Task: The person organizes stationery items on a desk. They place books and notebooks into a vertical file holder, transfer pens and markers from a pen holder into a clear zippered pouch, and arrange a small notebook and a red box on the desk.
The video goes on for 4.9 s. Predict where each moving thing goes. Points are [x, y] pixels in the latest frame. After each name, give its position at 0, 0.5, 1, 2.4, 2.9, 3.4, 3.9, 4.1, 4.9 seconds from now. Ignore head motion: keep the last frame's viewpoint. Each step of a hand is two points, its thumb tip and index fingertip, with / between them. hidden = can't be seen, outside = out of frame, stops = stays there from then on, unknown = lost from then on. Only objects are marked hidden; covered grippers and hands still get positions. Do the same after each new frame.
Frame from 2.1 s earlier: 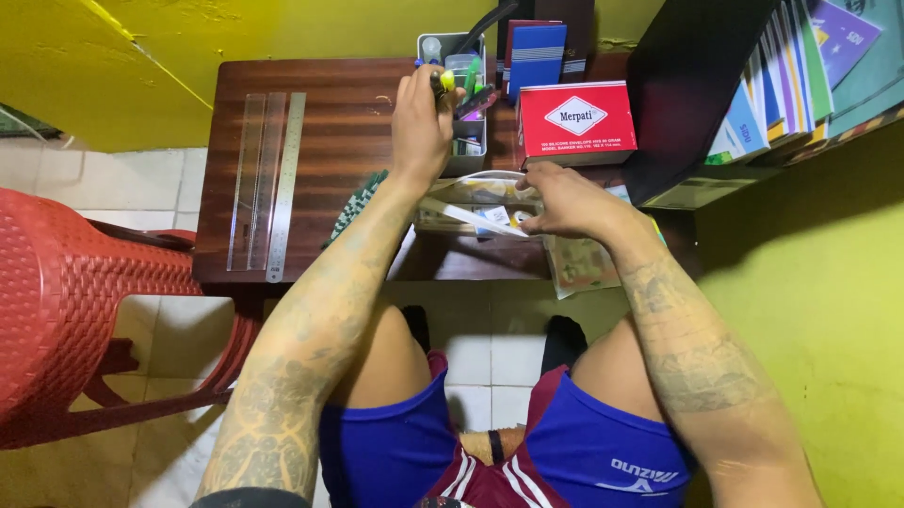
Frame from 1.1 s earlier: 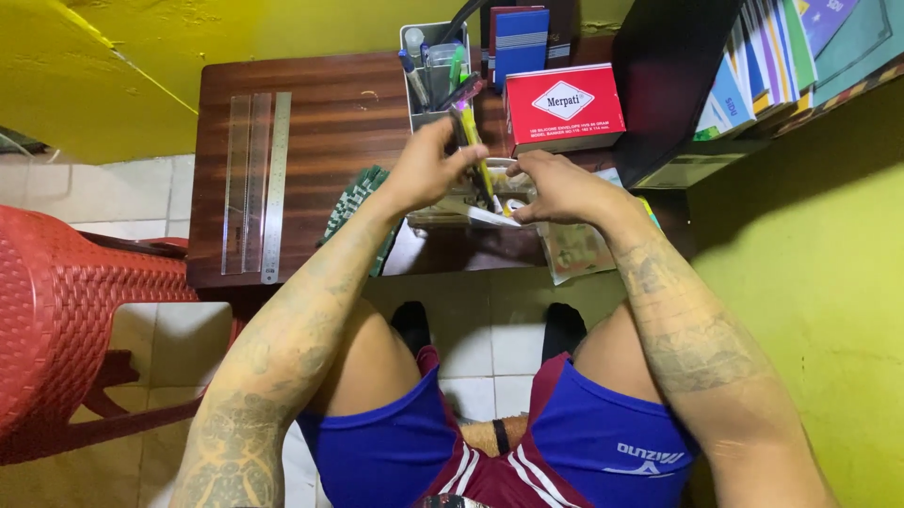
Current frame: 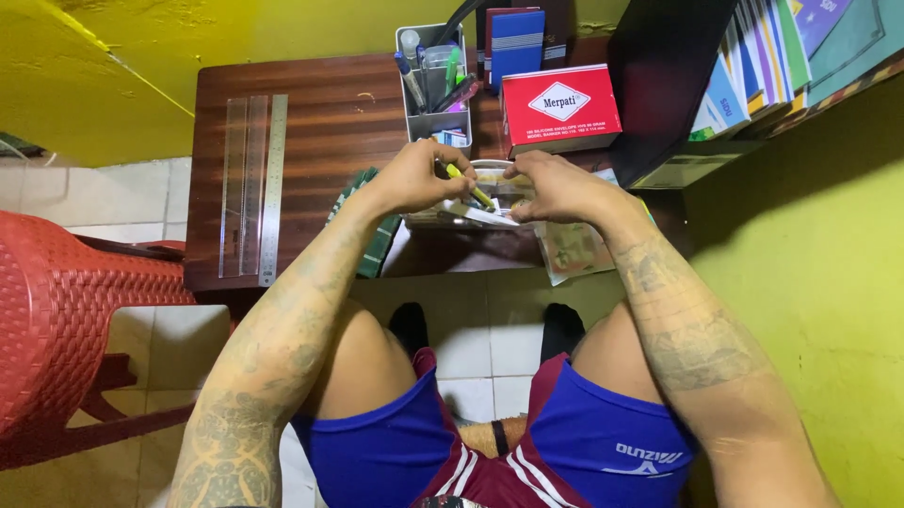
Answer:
bunch of yellow and black pens: [468, 188] [478, 197] [484, 203] [474, 197] stops
bunch of dark red and pink pens: [456, 95] [456, 95] [456, 95] [462, 81] [444, 81] [429, 108] [442, 130] [446, 125] [485, 173]
left hand: [471, 184]/[474, 178] [463, 200]/[476, 202] [468, 203]/[479, 204] [470, 83]/[464, 79] [439, 100]/[449, 79] [423, 90]/[421, 90] [448, 115]/[446, 112] [448, 106]/[444, 107] [482, 181]/[487, 165]
right hand: [514, 220]/[509, 180] [514, 220]/[509, 181] [511, 221]/[510, 180] [516, 221]/[508, 178] [515, 219]/[508, 179] [515, 217]/[508, 180] [510, 210]/[510, 183] [510, 196]/[509, 167] [503, 193]/[499, 184]

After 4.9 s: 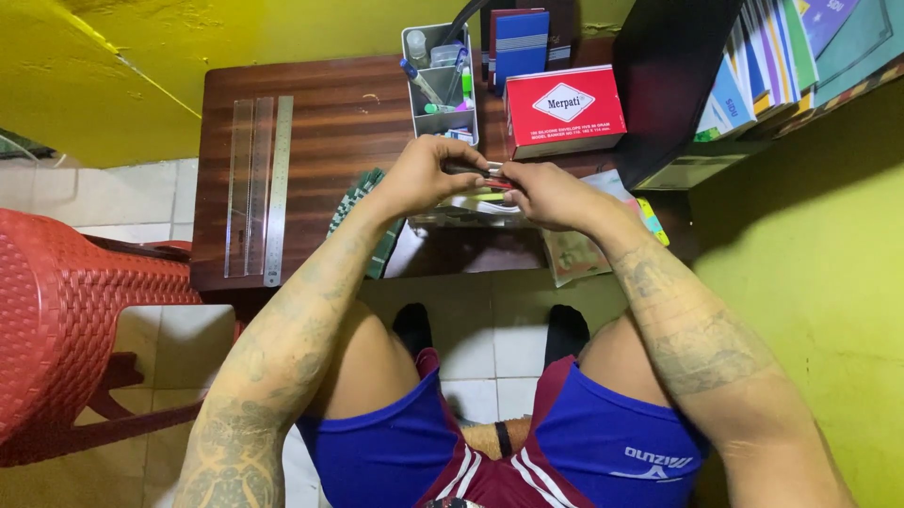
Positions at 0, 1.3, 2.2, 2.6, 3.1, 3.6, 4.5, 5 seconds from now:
blue-capped marker and green pen bunch: [424, 86] [424, 86] [424, 86] [460, 75] [467, 85] [469, 91] [476, 145] [484, 168]
left hand: [485, 184]/[490, 168] [445, 151]/[432, 142] [431, 85]/[411, 56] [468, 104]/[450, 61] [471, 106]/[462, 86] [460, 111]/[466, 93] [483, 136]/[487, 122] [486, 178]/[482, 154]
right hand: [506, 196]/[502, 187] [504, 205]/[495, 200] [489, 181]/[487, 166] [497, 183]/[490, 170] [489, 184]/[485, 164] [489, 185]/[488, 168] [496, 195]/[496, 110] [510, 199]/[509, 183]

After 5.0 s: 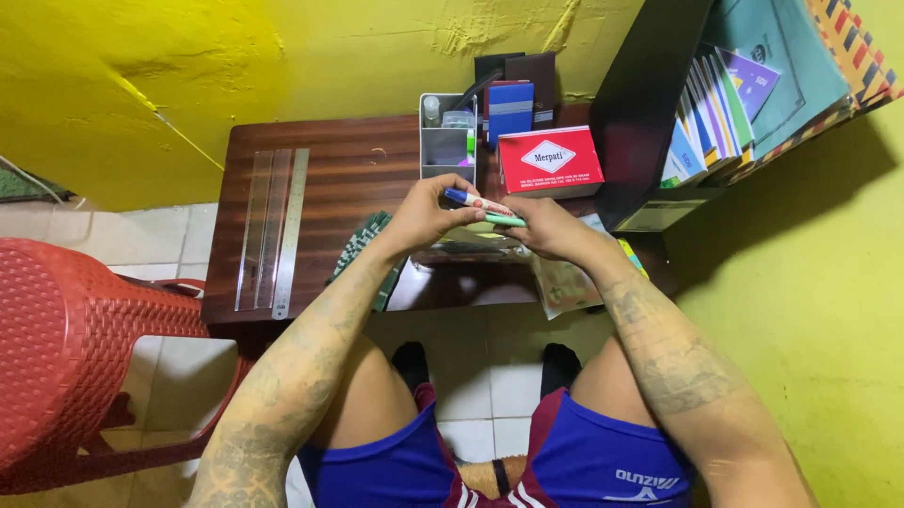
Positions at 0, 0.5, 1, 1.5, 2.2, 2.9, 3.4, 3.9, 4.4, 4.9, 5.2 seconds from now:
blue-capped marker and green pen bunch: [479, 206] [472, 222] [473, 240] [480, 237] [480, 237] [480, 237] [480, 237] [480, 237] [480, 237] hidden hidden
left hand: [480, 216]/[477, 196] [457, 225]/[460, 213] [455, 235]/[455, 229] [453, 200]/[450, 174] [456, 167]/[457, 137] [445, 217]/[440, 215] [419, 236]/[416, 226] [420, 230]/[419, 227] [417, 229]/[410, 225] [432, 227]/[423, 224] [430, 225]/[423, 220]
right hand: [501, 235]/[501, 222] [499, 237]/[494, 217] [499, 240]/[495, 226] [497, 238]/[492, 235] [507, 238]/[504, 237] [520, 243]/[521, 242] [529, 243]/[529, 233] [527, 241]/[532, 222] [524, 244]/[526, 216] [480, 240]/[472, 224] [459, 246]/[450, 227]

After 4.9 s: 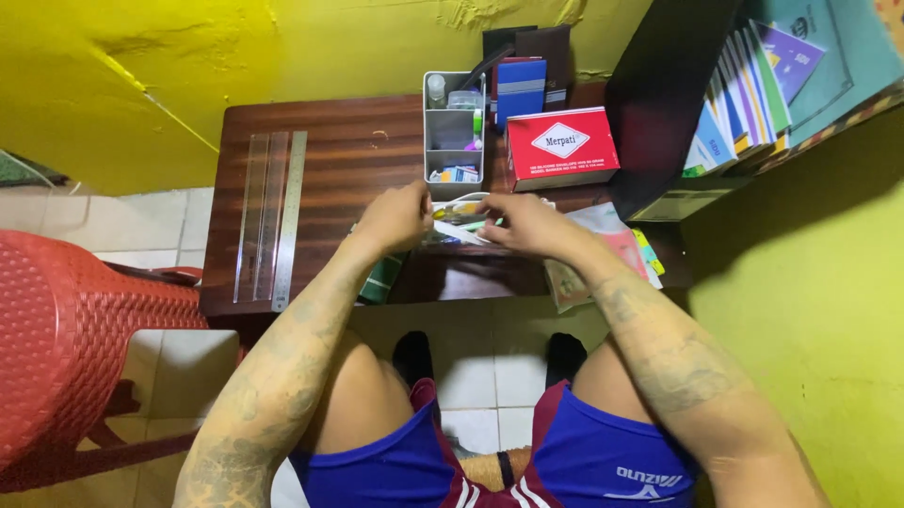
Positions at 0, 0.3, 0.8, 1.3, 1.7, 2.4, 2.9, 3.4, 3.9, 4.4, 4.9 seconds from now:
left hand: [436, 217]/[426, 214] [433, 215]/[426, 209] [449, 216]/[444, 199] [432, 227]/[437, 207] [431, 228]/[433, 221] [471, 200]/[467, 177] [544, 134]/[517, 109] [547, 95]/[501, 92] [529, 93]/[486, 88] [523, 103]/[506, 91] [536, 107]/[523, 82]
right hand: [486, 232]/[478, 214] [464, 238]/[454, 217] [465, 232]/[461, 209] [449, 221]/[443, 216] [455, 229]/[442, 221] [540, 179]/[532, 164] [546, 125]/[561, 105] [544, 103]/[571, 80] [541, 113]/[566, 84] [536, 115]/[559, 84] [531, 112]/[555, 86]

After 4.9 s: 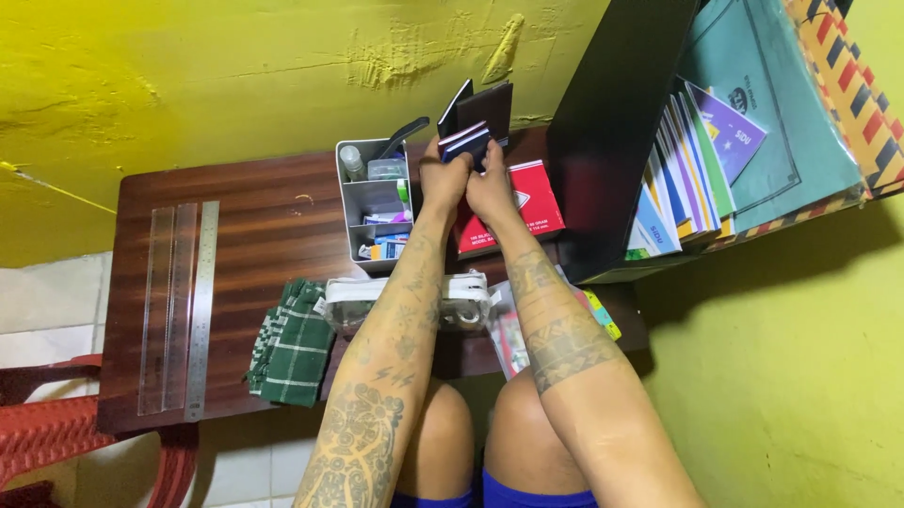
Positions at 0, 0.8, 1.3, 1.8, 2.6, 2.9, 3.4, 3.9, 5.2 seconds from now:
stack of small blue and dark notebooks: [470, 133] [499, 146] [488, 181] [602, 311] [653, 338] [664, 328] [636, 327] [614, 324] [603, 321]
clear plastic packet with red contents: [524, 330] [524, 330] [524, 330] [524, 330] [546, 328] [550, 316] [543, 315] [539, 314] [534, 325]
left hand: [474, 163]/[459, 134] [483, 172]/[472, 137] [504, 196]/[474, 174] [606, 354]/[589, 284] [574, 372]/[575, 304] [523, 357]/[549, 318] [511, 353]/[536, 322] [516, 348]/[535, 328] [426, 344]/[438, 283]
right hand: [468, 170]/[493, 138] [498, 174]/[533, 120] [508, 201]/[526, 162] [583, 344]/[584, 301] [666, 348]/[678, 326] [682, 328]/[699, 306] [664, 330]/[657, 307] [646, 332]/[656, 305] [619, 329]/[658, 321]

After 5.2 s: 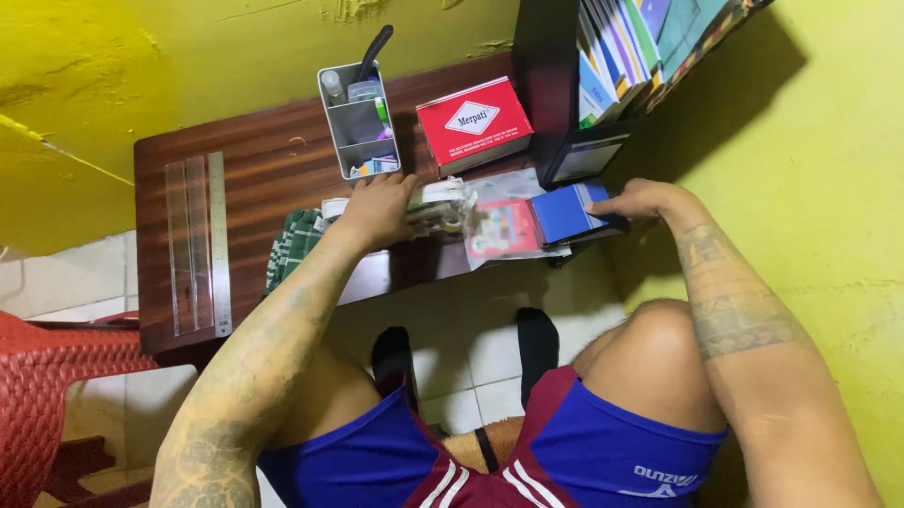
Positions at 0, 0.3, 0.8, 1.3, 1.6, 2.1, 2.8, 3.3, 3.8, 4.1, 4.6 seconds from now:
clear zippered pouch: [400, 213] [399, 215] [418, 202] [450, 203] [450, 210] [450, 210] [445, 211] [445, 209] stops
stack of small blue and dark notebooks: [572, 213] [572, 213] [572, 210] [573, 210] [567, 216] [610, 183] [635, 57] [638, 43] [647, 40] [636, 21] [636, 36]
left hand: [412, 237]/[417, 184] [405, 222]/[416, 190] [425, 218]/[428, 185] [457, 217]/[462, 187] [460, 218]/[465, 194] [459, 224]/[465, 188] [467, 225]/[461, 185] [473, 231]/[462, 189] [473, 230]/[463, 188] [470, 228]/[464, 189] [453, 206]/[467, 183]
right hand: [584, 213]/[623, 209] [584, 211]/[622, 203] [587, 209]/[622, 194] [595, 204]/[603, 188] [592, 209]/[606, 197] [635, 175]/[619, 154] [657, 81]/[678, 99] [656, 71]/[664, 105] [660, 64]/[659, 77] [642, 34]/[648, 81] [676, 111]/[667, 125]

